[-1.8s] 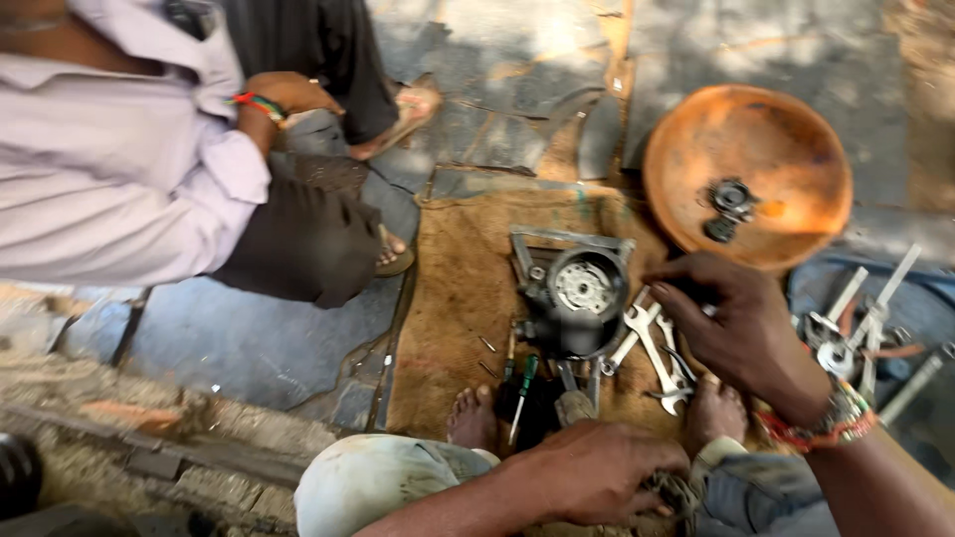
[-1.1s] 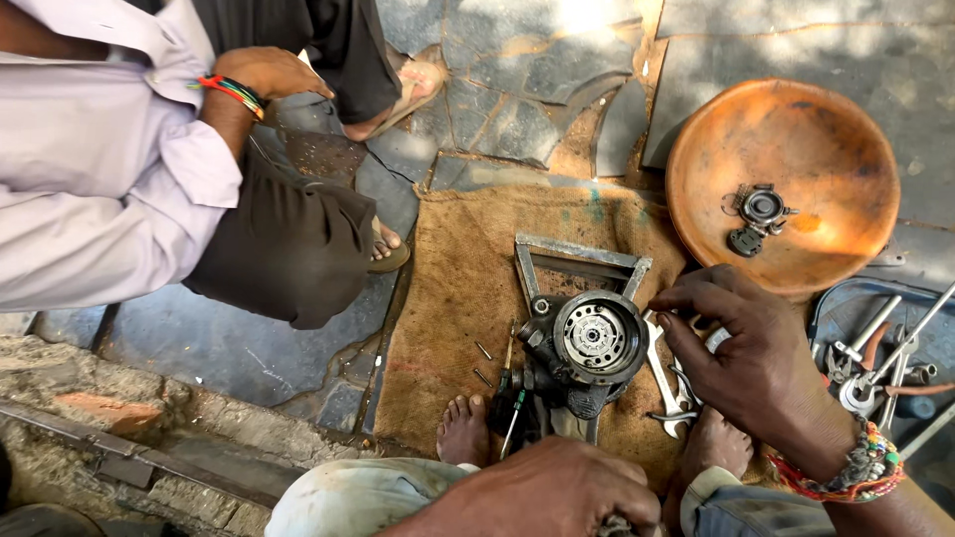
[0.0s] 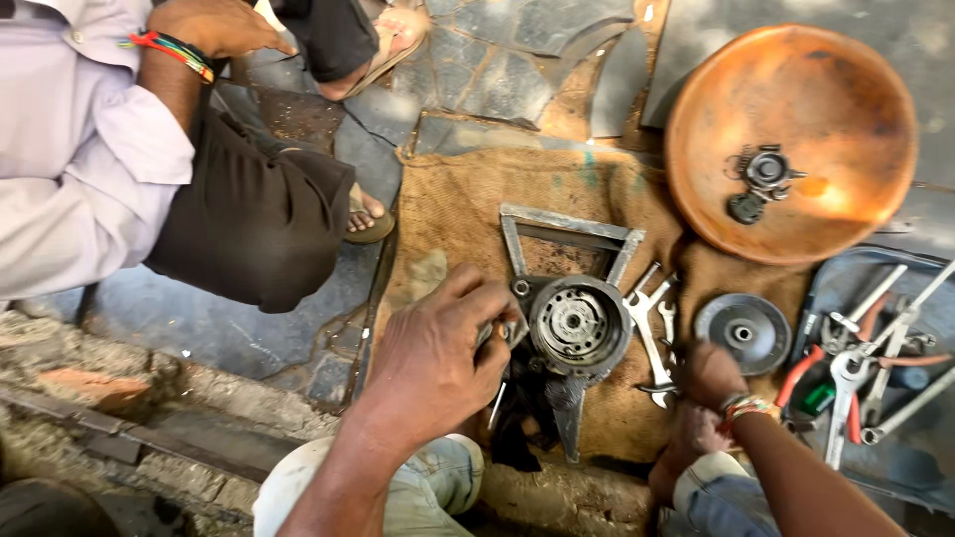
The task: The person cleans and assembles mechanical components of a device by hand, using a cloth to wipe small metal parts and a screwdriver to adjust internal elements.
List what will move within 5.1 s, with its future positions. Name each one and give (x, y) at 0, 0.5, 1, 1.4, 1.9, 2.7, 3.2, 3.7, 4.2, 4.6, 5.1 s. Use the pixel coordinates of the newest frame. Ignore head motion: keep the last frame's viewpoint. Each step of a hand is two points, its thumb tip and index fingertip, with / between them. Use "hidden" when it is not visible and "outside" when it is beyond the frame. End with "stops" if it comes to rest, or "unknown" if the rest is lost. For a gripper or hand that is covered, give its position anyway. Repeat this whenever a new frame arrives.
dark greasy cloth: (494, 334) (516, 346) (517, 354) (506, 370) (484, 434) stops
black-handled long-nose pliers: hidden hidden hidden (683, 300) (744, 273) (629, 312) (594, 318) (584, 326) (586, 332) (598, 317) (620, 305)
left hand: (498, 344)/(499, 326) (541, 370)/(531, 311) (541, 390)/(526, 306) (529, 416)/(506, 360) (519, 287)/(506, 274) (577, 329)/(569, 309) (581, 331)/(577, 299) (581, 335)/(570, 316) (579, 340)/(576, 320) (581, 336)/(586, 322) (567, 322)/(582, 310)
right hand: (666, 368)/(667, 353) (660, 347)/(672, 333) (661, 374)/(668, 374) (680, 280)/(666, 293) (810, 243)/(761, 178) (715, 276)/(615, 263) (655, 299)/(590, 301) (642, 314)/(580, 312) (649, 311)/(582, 316) (658, 285)/(599, 255) (565, 315)/(658, 220)

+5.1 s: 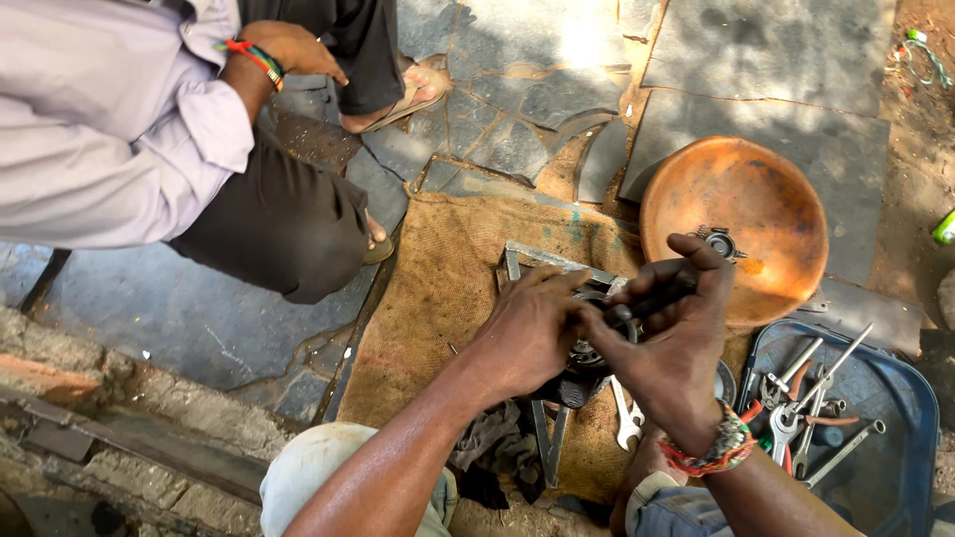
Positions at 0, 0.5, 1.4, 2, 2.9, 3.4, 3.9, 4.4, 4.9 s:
black-handled long-nose pliers: (634, 309) (650, 311) (651, 321) (662, 309) (725, 289) (735, 287) (733, 289) (720, 293) (711, 294)
slotted round metal rotor: (586, 348) (586, 348) (584, 338) (588, 331) (628, 310) (636, 310) (633, 311) (623, 316) (616, 312)
left hand: (578, 331)/(591, 322) (575, 314)/(589, 297) (565, 322)/(585, 303) (566, 324)/(582, 303) (559, 279)/(571, 257) (553, 265)/(567, 250) (570, 287)/(585, 266) (588, 291)/(613, 288) (568, 274)/(595, 270)
right hand: (585, 316)/(670, 242) (614, 309)/(674, 252) (620, 314)/(674, 259) (625, 305)/(687, 252) (710, 273)/(789, 231) (720, 273)/(799, 225) (720, 274)/(797, 226) (709, 283)/(791, 234) (701, 279)/(784, 235)

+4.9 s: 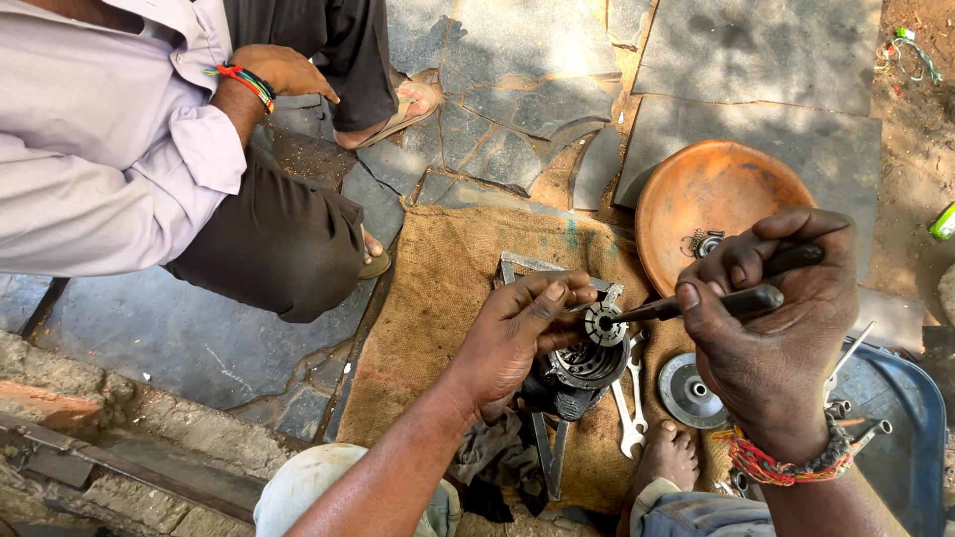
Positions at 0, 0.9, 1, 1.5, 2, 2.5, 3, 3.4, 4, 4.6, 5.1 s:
black-handled long-nose pliers: (694, 303) (732, 293) (741, 291) (771, 301) (773, 296) (760, 295) (761, 292) (742, 294) (738, 288) (715, 288) (726, 284)
slotted round metal rotor: (604, 322) (638, 311) (649, 308) (671, 315) (660, 317) (651, 319) (643, 323) (630, 332) (619, 330) (611, 329) (612, 323)
left hand: (556, 285)/(584, 280) (553, 291)/(560, 277) (567, 311)/(567, 300) (567, 330)/(565, 313) (582, 306)/(580, 290) (581, 310)/(581, 296) (588, 321)/(595, 298) (621, 367)/(623, 306) (617, 361)/(611, 309) (619, 361)/(606, 306) (610, 354)/(606, 304)
right hand: (684, 288)/(762, 242) (730, 278)/(818, 233) (745, 271)/(837, 229) (769, 278)/(860, 242) (783, 275)/(857, 243) (780, 272)/(847, 239) (791, 264)/(841, 231) (788, 256)/(812, 239) (770, 253)/(801, 231) (746, 241)/(790, 223) (762, 241)/(811, 212)

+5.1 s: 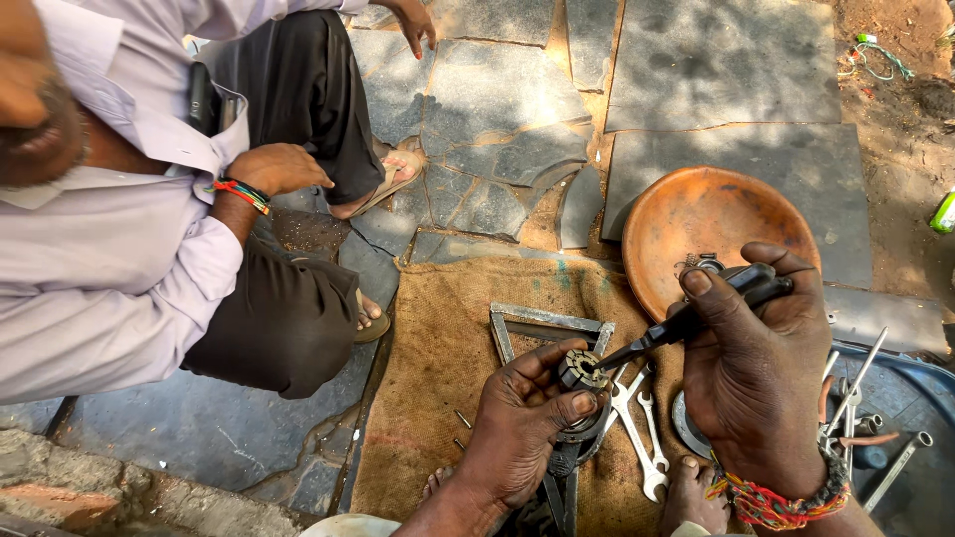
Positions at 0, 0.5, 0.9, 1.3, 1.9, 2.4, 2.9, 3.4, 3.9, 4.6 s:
black-handled long-nose pliers: (683, 322) (683, 328) (684, 325) (667, 321) (662, 320) (735, 316) (658, 384) (648, 387) (630, 395) (620, 418)
slotted round metal rotor: (585, 370) (585, 374) (586, 373) (572, 367) (565, 371) (533, 355) (553, 373) (563, 379) (562, 398) (562, 406)
left hand: (588, 400)/(583, 348) (590, 405)/(586, 351) (589, 406)/(585, 348) (574, 399)/(574, 340) (566, 406)/(566, 344) (533, 384)/(536, 330) (545, 401)/(558, 348) (551, 393)/(567, 359) (550, 391)/(575, 378) (508, 358)/(577, 372)
right hand: (707, 280)/(752, 245) (710, 282)/(765, 243) (717, 278)/(768, 237) (702, 274)/(749, 233) (709, 271)/(741, 230) (848, 233)/(797, 223) (600, 395)/(581, 367) (587, 403)/(573, 367) (583, 412)/(551, 361) (565, 446)/(547, 369)

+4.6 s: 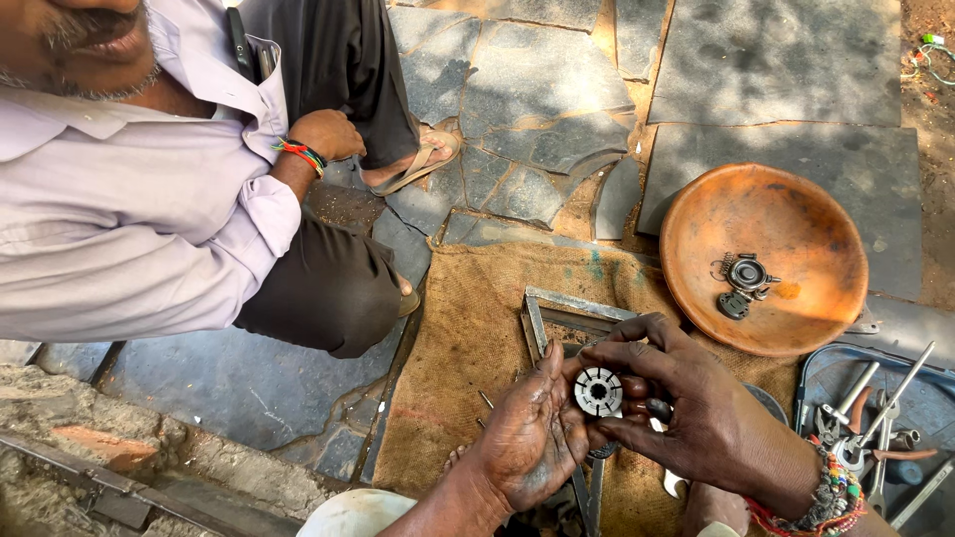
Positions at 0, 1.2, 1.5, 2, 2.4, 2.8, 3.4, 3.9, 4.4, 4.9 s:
black-handled long-nose pliers: (660, 407) (650, 398) (648, 393) (665, 387) (670, 380) (697, 430) (701, 433) (710, 430) (763, 437) (660, 451)
slotted round metal rotor: (598, 392) (597, 378) (598, 370) (610, 368) (610, 363) (639, 333) (654, 334) (678, 330) (719, 349) (653, 446)
small flat metal vanes: hidden hidden (567, 393) (570, 393) (573, 393) (576, 393) (579, 394) (583, 395) (605, 396) (596, 390)
left hand: (546, 341)/(615, 360) (553, 348)/(609, 359) (546, 337)/(603, 350) (582, 382)/(614, 357) (576, 377)/(608, 355) (554, 348)/(614, 350) (549, 346)/(613, 349) (575, 374)/(614, 350) (595, 390)/(605, 366) (586, 387)/(593, 372)
right hand: (601, 432)/(586, 354) (601, 420)/(594, 350) (606, 416)/(597, 349) (612, 399)/(607, 339) (618, 397)/(615, 336) (666, 348)/(633, 325) (695, 328)/(641, 334) (719, 340)/(665, 312) (731, 366)/(716, 342) (647, 457)/(659, 433)

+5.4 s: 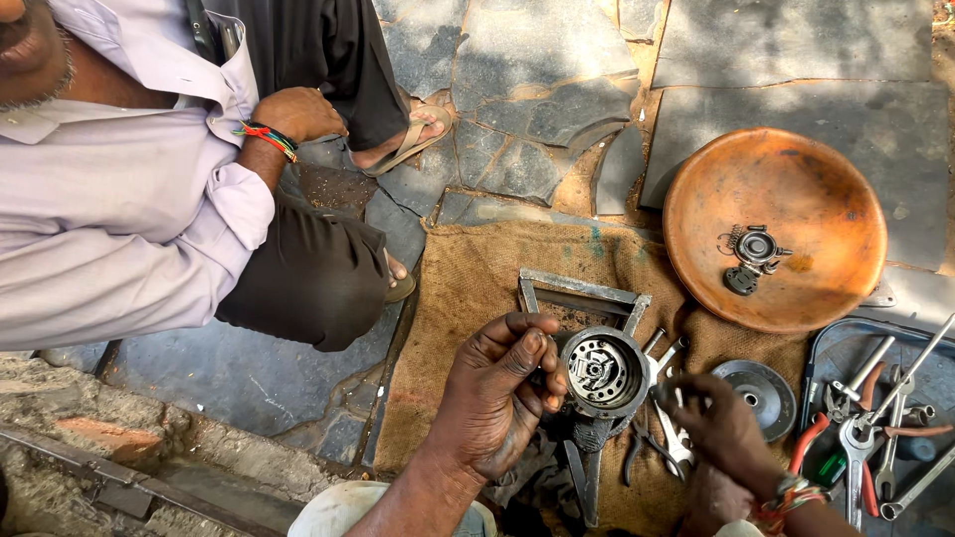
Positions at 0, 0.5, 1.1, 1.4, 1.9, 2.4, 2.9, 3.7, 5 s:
slotted round metal rotor: (639, 405) (597, 355) (524, 351) (521, 357) (535, 361) (542, 360) (498, 334) (496, 343) (523, 358)
small flat metal vanes: (578, 375) (559, 369) hidden hidden hidden (566, 392) (533, 351) (530, 361) (555, 377)
left hand: (532, 339)/(549, 329) (541, 331)/(571, 336) (494, 309)/(535, 328) (491, 312)/(533, 333) (503, 321)/(560, 331) (515, 325)/(570, 332) (469, 301)/(531, 304) (463, 309)/(529, 312) (499, 321)/(554, 333)
right hand: (659, 398)/(669, 387) (601, 391)/(597, 319) (626, 374)/(613, 358) (641, 368)/(633, 363) (630, 376)/(627, 357) (640, 364)/(627, 360) (640, 358)/(627, 340) (611, 384)/(587, 351) (675, 322)/(676, 301)

